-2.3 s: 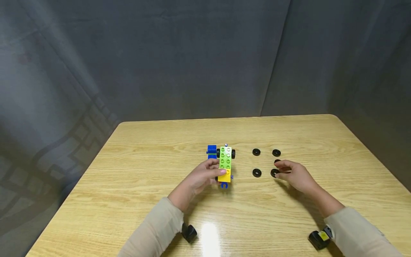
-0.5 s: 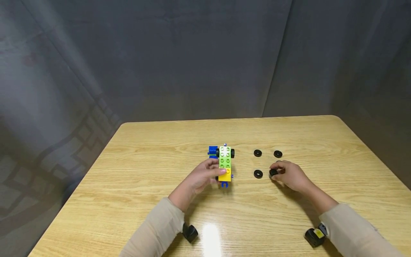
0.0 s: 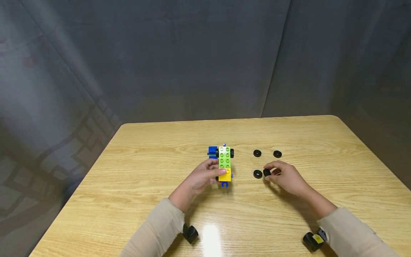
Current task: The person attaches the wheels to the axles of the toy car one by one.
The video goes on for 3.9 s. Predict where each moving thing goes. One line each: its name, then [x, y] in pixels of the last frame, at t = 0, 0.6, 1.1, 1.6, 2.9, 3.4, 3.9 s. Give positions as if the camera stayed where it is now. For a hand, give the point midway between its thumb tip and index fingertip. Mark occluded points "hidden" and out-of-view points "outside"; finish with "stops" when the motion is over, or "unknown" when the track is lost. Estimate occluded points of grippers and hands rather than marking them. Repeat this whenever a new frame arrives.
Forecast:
black toy wheel: [267, 173] [258, 173] [254, 174] [249, 175] [241, 177] stops
left hand: [227, 167] [228, 167] [229, 168] [230, 168] [233, 171] stops
right hand: [268, 174] [262, 176] [257, 176] [251, 176] [244, 180] stops

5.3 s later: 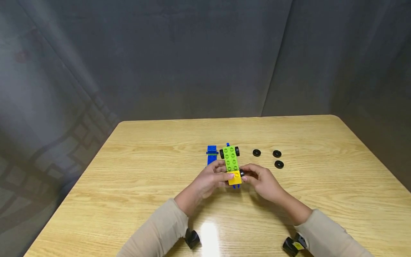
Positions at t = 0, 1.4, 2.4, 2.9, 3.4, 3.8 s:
green and yellow toy truck: [232, 166] [228, 167] [230, 166] [233, 172] [233, 177] [233, 183]
black toy wheel: [237, 151] [229, 152] [224, 153] [220, 161] hidden hidden
left hand: [234, 170] [226, 166] [225, 164] [225, 168] [229, 178] [232, 184]
right hand: [243, 176] [237, 182] [243, 177] [248, 177] [248, 174] [247, 174]

